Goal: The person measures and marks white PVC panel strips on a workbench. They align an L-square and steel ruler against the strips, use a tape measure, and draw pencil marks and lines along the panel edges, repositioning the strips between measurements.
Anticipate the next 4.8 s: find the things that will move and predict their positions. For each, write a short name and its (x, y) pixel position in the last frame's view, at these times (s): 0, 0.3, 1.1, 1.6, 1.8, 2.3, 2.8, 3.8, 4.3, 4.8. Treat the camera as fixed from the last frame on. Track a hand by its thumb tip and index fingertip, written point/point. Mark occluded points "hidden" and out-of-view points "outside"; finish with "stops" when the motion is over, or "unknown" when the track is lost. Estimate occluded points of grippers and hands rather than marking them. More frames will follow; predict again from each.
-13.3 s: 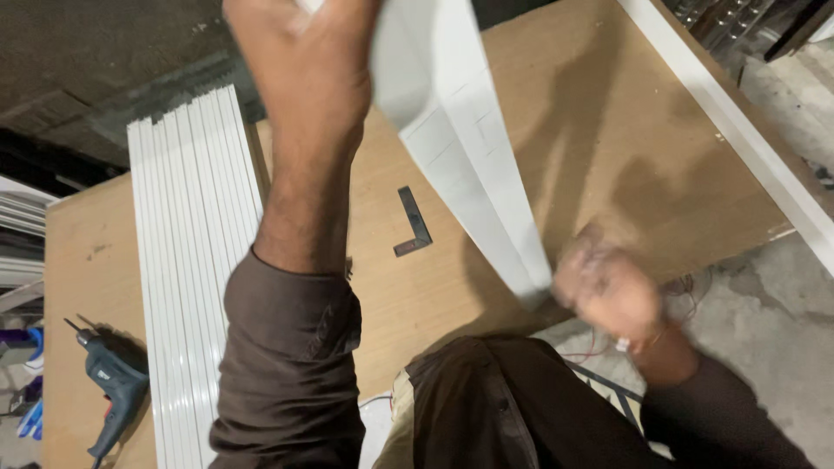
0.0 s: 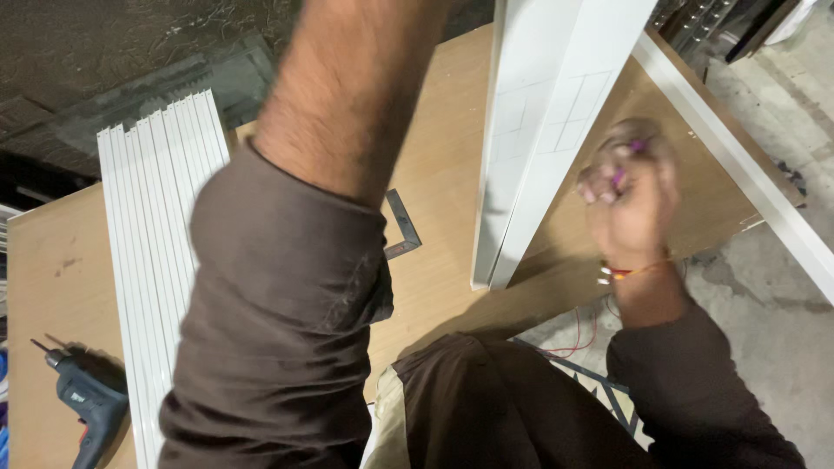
pair of marked white PVC strips: hidden (576, 73) (543, 83) (515, 157) (488, 190) (257, 304) (408, 341) (258, 257) (267, 261) (264, 264)
pink pencil: (622, 169) (600, 175) (550, 142) (521, 162) (518, 158) (486, 228) (455, 302) (498, 293) hidden hidden
right hand: (629, 149)/(614, 140) (549, 175)/(571, 154) (519, 133)/(557, 70) (471, 168)/(517, 108) (475, 176)/(498, 127) (481, 251)/(440, 208) (457, 318)/(437, 302) (484, 310)/(466, 286) (501, 333)/(495, 309) (527, 333)/(524, 322)

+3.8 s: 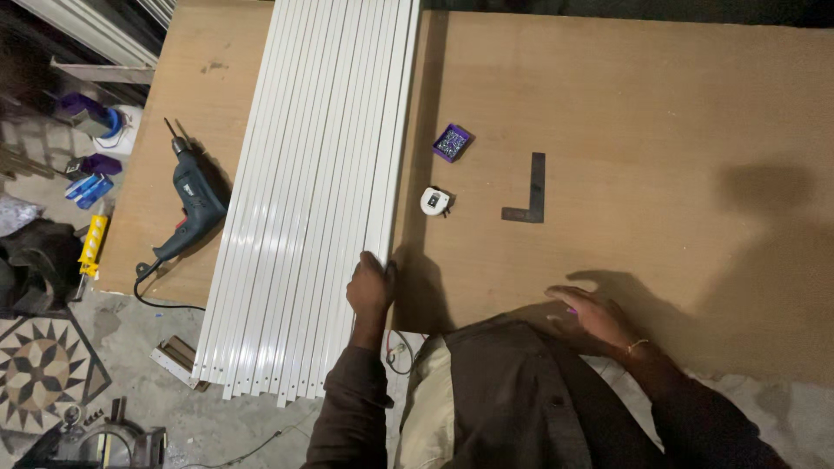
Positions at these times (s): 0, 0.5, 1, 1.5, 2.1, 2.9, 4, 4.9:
pair of marked white PVC strips: (390, 169) (394, 177) (392, 179) (395, 177) (382, 197) stops
white PVC strip: outside outside outside outside outside outside (585, 324) (563, 295)
white PVC strip: hidden hidden hidden hidden hidden hidden (559, 304) (540, 308)
pink pencil: (571, 310) hidden hidden hidden hidden hidden (694, 315) (634, 290)
left hand: (396, 262)/(374, 262) (402, 234)/(378, 233) (403, 226)/(374, 225) (408, 231)/(372, 230) (448, 287)/(422, 274) (541, 346)/(521, 313) (460, 266)/(461, 275) (462, 280)/(467, 276)
right hand: (550, 317)/(544, 288) (552, 343)/(555, 320) (574, 355)/(572, 343) (579, 387)/(579, 371) outside (773, 412)/(763, 403) (679, 324)/(675, 295) (622, 286)/(617, 272)

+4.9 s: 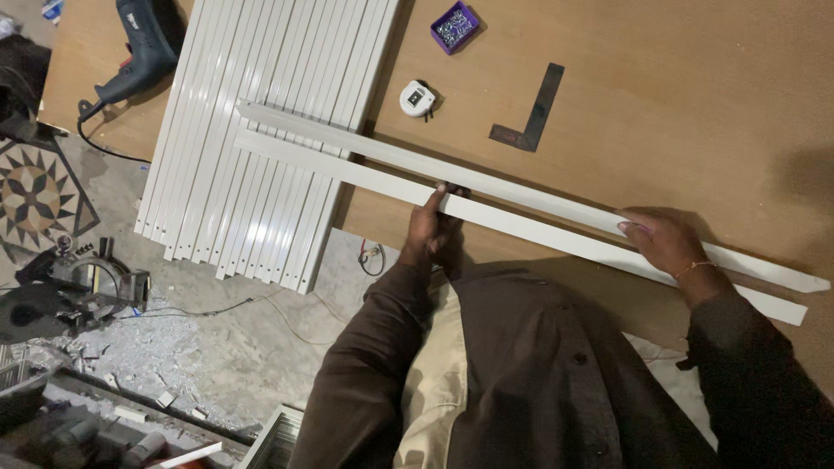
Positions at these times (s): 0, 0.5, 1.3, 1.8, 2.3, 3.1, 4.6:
white PVC strip: (521, 194) (530, 196) (512, 197) (481, 185) (477, 184) (496, 186) (570, 209)
white PVC strip: (519, 227) (526, 226) (511, 220) (486, 208) (482, 207) (496, 209) (561, 230)
pink pencil: (625, 228) (623, 221) (591, 234) (591, 232) (587, 231) (591, 232) (631, 273)
white and blue tape measure: (417, 99) (417, 99) (417, 99) (417, 99) (417, 99) (417, 99) (454, 150)
left hand: (442, 179)/(449, 177) (436, 169)/(443, 173) (410, 195)/(398, 202) (255, 120)/(234, 104) (254, 120)/(245, 114) (255, 116)/(246, 110) (447, 124)/(472, 137)
right hand: (614, 222)/(615, 206) (590, 229)/(601, 197) (575, 251)/(586, 199) (569, 247)/(585, 195) (553, 244)/(585, 192) (565, 248)/(589, 192) (655, 252)/(639, 234)

